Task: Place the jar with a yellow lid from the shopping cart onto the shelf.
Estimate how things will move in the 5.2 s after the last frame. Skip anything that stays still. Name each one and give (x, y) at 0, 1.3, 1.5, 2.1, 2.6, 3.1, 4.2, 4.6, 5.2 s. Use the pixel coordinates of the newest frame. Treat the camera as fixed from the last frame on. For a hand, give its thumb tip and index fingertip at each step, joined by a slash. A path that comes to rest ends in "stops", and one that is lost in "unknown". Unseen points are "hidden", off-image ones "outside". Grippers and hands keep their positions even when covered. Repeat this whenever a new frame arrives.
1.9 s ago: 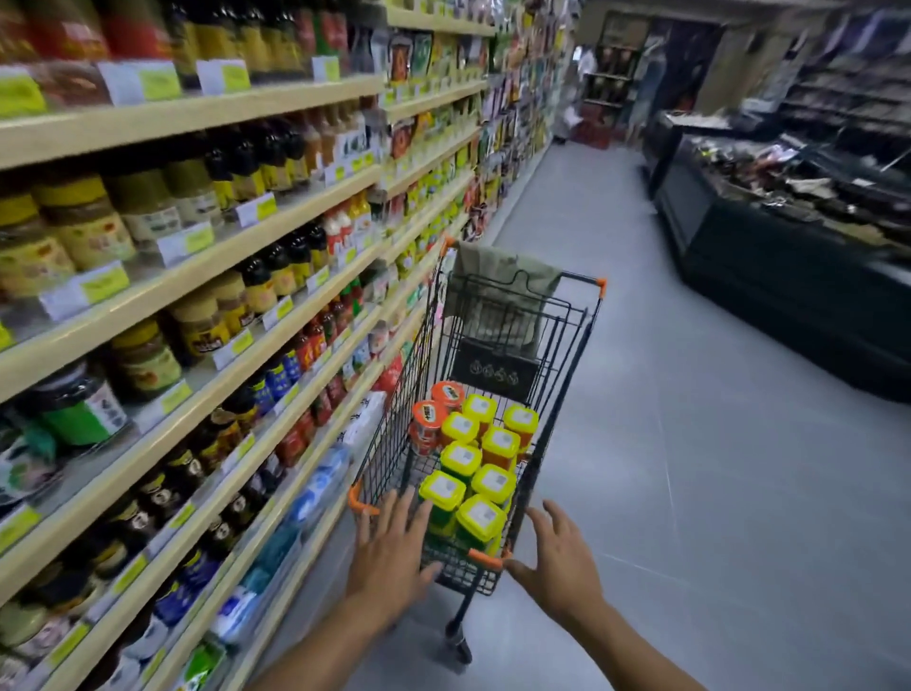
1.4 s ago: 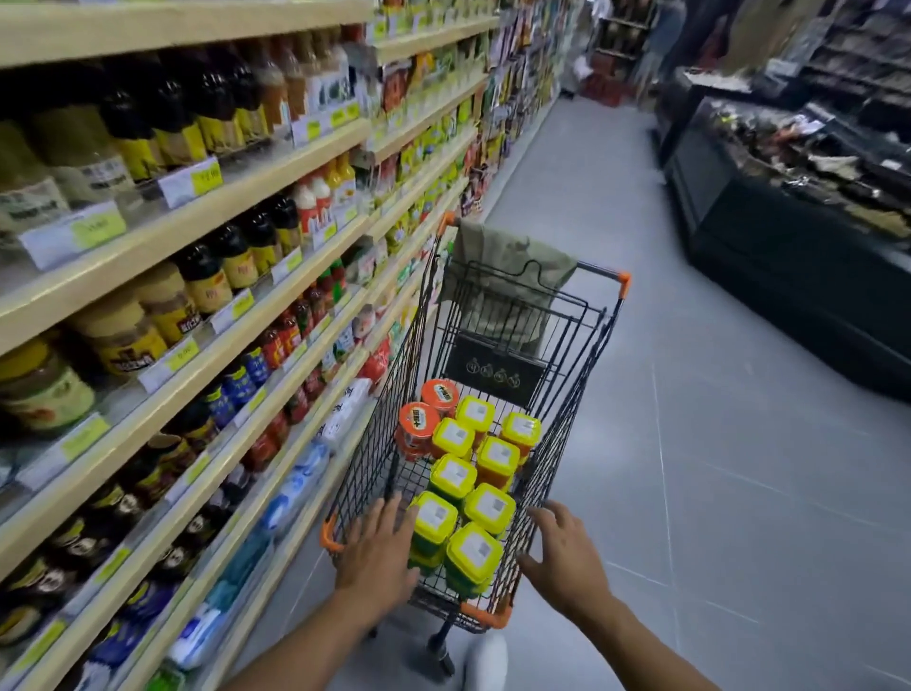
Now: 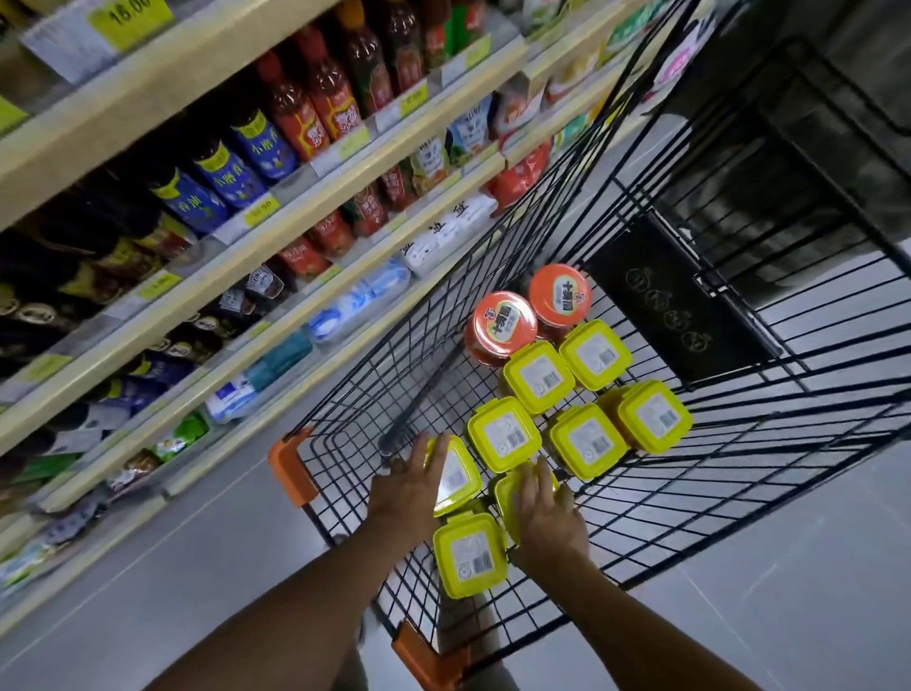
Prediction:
green tub with yellow lid: (451, 476) (392, 457) (335, 457) outside hidden hidden hidden hidden hidden
green tub with yellow lid: (521, 499) (532, 446) (495, 420) outside hidden hidden hidden hidden hidden
left hand: (442, 516)/(445, 428) (392, 516)/(376, 406) (347, 524)/(296, 398) outside unknown
right hand: (506, 545)/(524, 465) (513, 492)/(554, 380) (469, 484)/(519, 340) outside unknown

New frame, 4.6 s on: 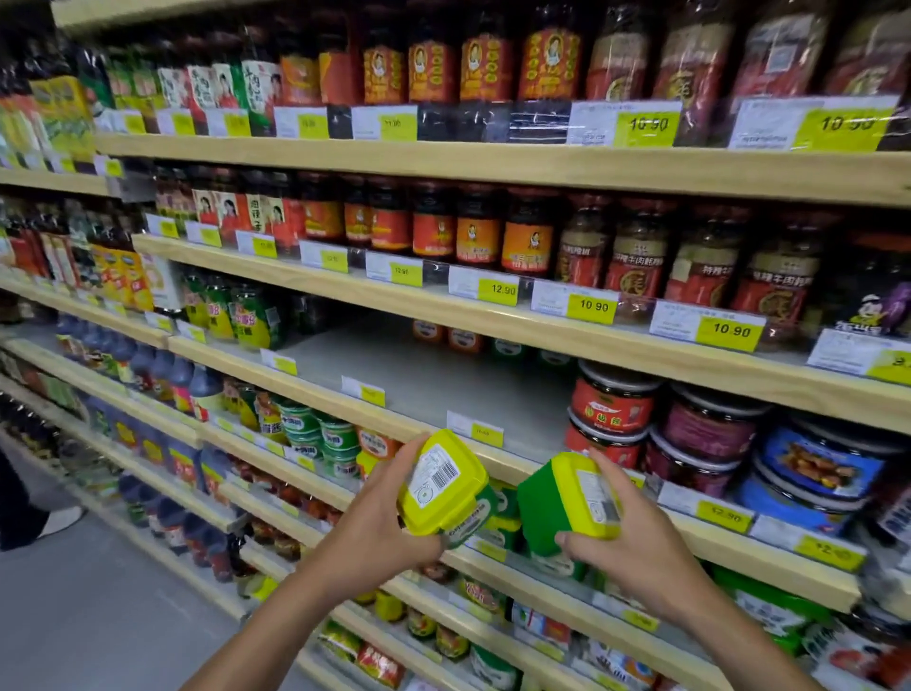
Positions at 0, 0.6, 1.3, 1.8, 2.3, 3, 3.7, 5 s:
green tub with yellow lid: (447, 490) (413, 366) (442, 371) (437, 374) (441, 374) (443, 375) (444, 377) (496, 359)
green tub with yellow lid: (568, 504) (494, 422) (498, 381) (501, 389) (507, 387) (533, 364) (539, 352) (532, 364)
left hand: (448, 538)/(431, 430) (406, 403)/(428, 336) (428, 392)/(455, 354) (433, 382)/(452, 352) (435, 383)/(455, 352) (424, 381)/(454, 351) (434, 378)/(455, 349) (485, 368)/(506, 335)
right hand: (553, 533)/(590, 437) (472, 421)/(527, 386) (467, 375)/(522, 367) (480, 397)/(514, 378) (472, 395)/(507, 363) (507, 383)/(528, 347) (514, 382)/(535, 339) (516, 395)/(535, 343)

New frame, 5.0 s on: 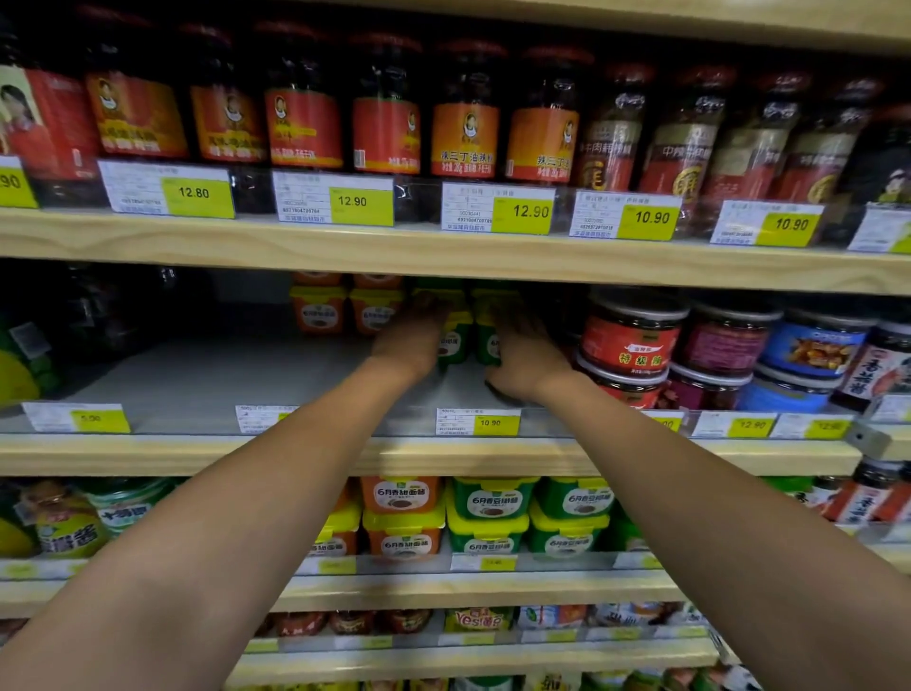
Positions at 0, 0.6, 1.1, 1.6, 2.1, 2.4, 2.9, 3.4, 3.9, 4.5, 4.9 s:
left hand: (435, 347)/(452, 301) (442, 373)/(445, 327) (581, 475)/(577, 374) outside unknown
right hand: (490, 369)/(494, 302) (480, 364)/(501, 326) (648, 465)/(680, 358) outside unknown

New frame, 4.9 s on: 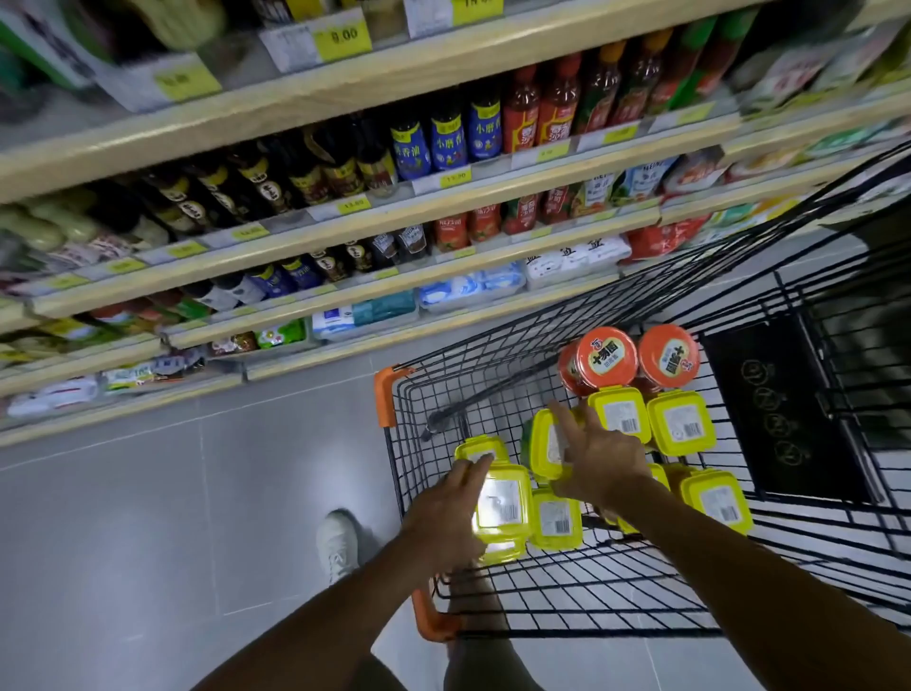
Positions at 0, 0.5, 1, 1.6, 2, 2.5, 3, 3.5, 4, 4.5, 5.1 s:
green tub with yellow lid: (500, 503) (422, 424) outside hidden hidden hidden hidden hidden outside outside outside
green tub with yellow lid: (549, 445) (549, 373) (18, 403) hidden hidden hidden hidden hidden outside outside outside
left hand: (482, 545)/(490, 451) (425, 500)/(373, 381) outside unknown
right hand: (547, 482)/(556, 394) (526, 444)/(554, 324) outside unknown

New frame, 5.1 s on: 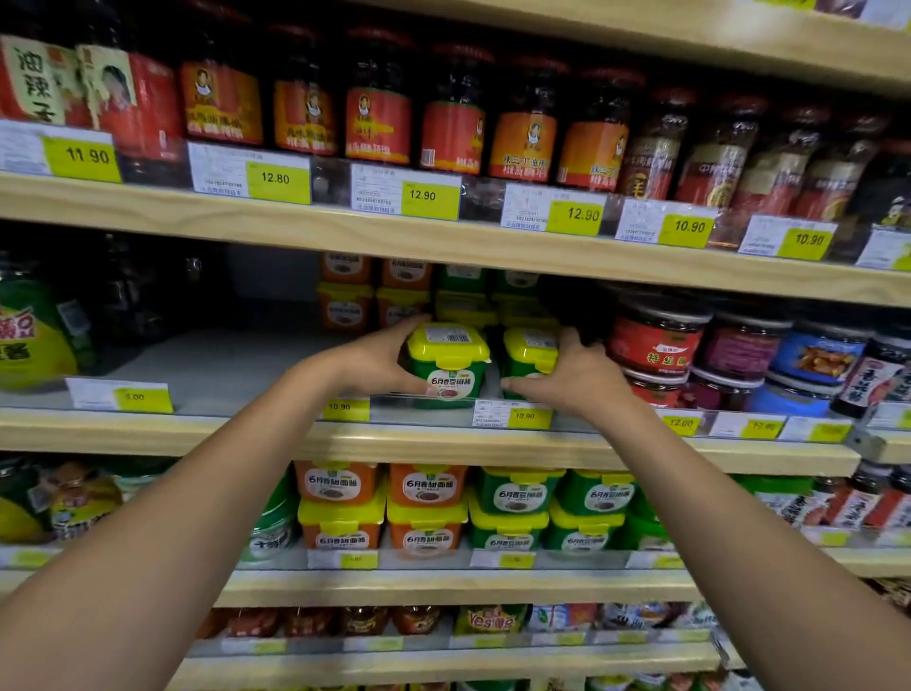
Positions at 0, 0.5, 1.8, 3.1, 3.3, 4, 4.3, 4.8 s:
green tub with yellow lid: (447, 362) (445, 361) (446, 360) (472, 308) (475, 297) (472, 301) stops
green tub with yellow lid: (530, 359) (541, 321) (530, 297) (541, 297) hidden hidden hidden hidden
left hand: (432, 393)/(434, 319) (439, 395)/(418, 323) (436, 392)/(429, 351) (462, 325)/(441, 288) (466, 300)/(450, 276) (452, 302)/(442, 290) (451, 300)/(442, 294) (458, 336)/(448, 310)
right hand: (503, 382)/(559, 336) (521, 321)/(578, 320) (500, 306)/(531, 286) (482, 319)/(489, 314) (491, 309)/(496, 310) (496, 295)/(503, 302) (495, 296)/(503, 301) (482, 320)/(493, 312)

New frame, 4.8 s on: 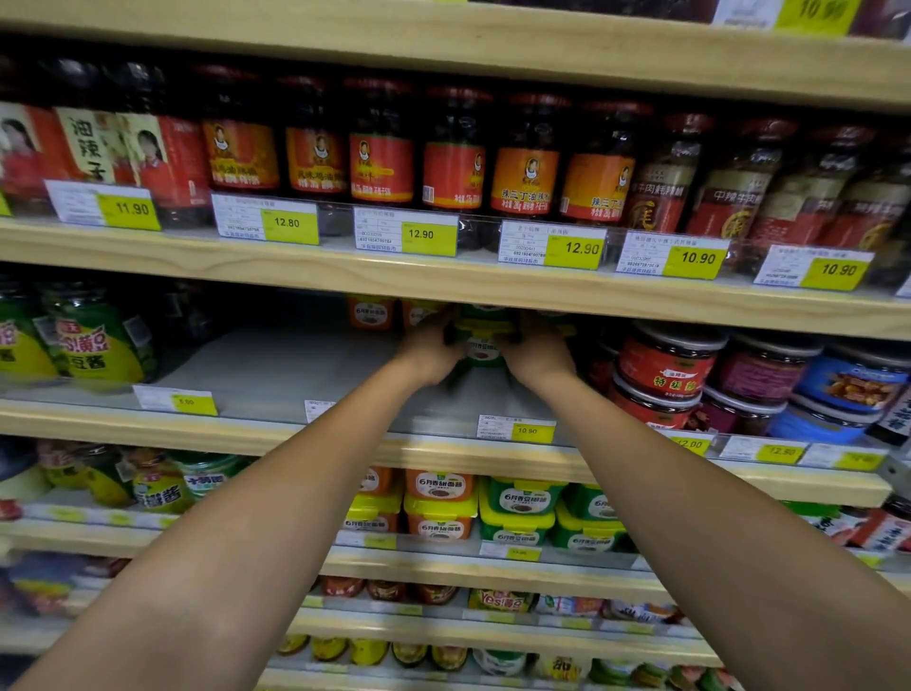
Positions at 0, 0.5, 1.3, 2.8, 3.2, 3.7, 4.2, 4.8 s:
left hand: (471, 346)/(463, 318) (509, 418)/(508, 342) outside outside outside outside outside outside
right hand: (493, 332)/(508, 321) (562, 415)/(580, 353) outside outside outside outside outside outside

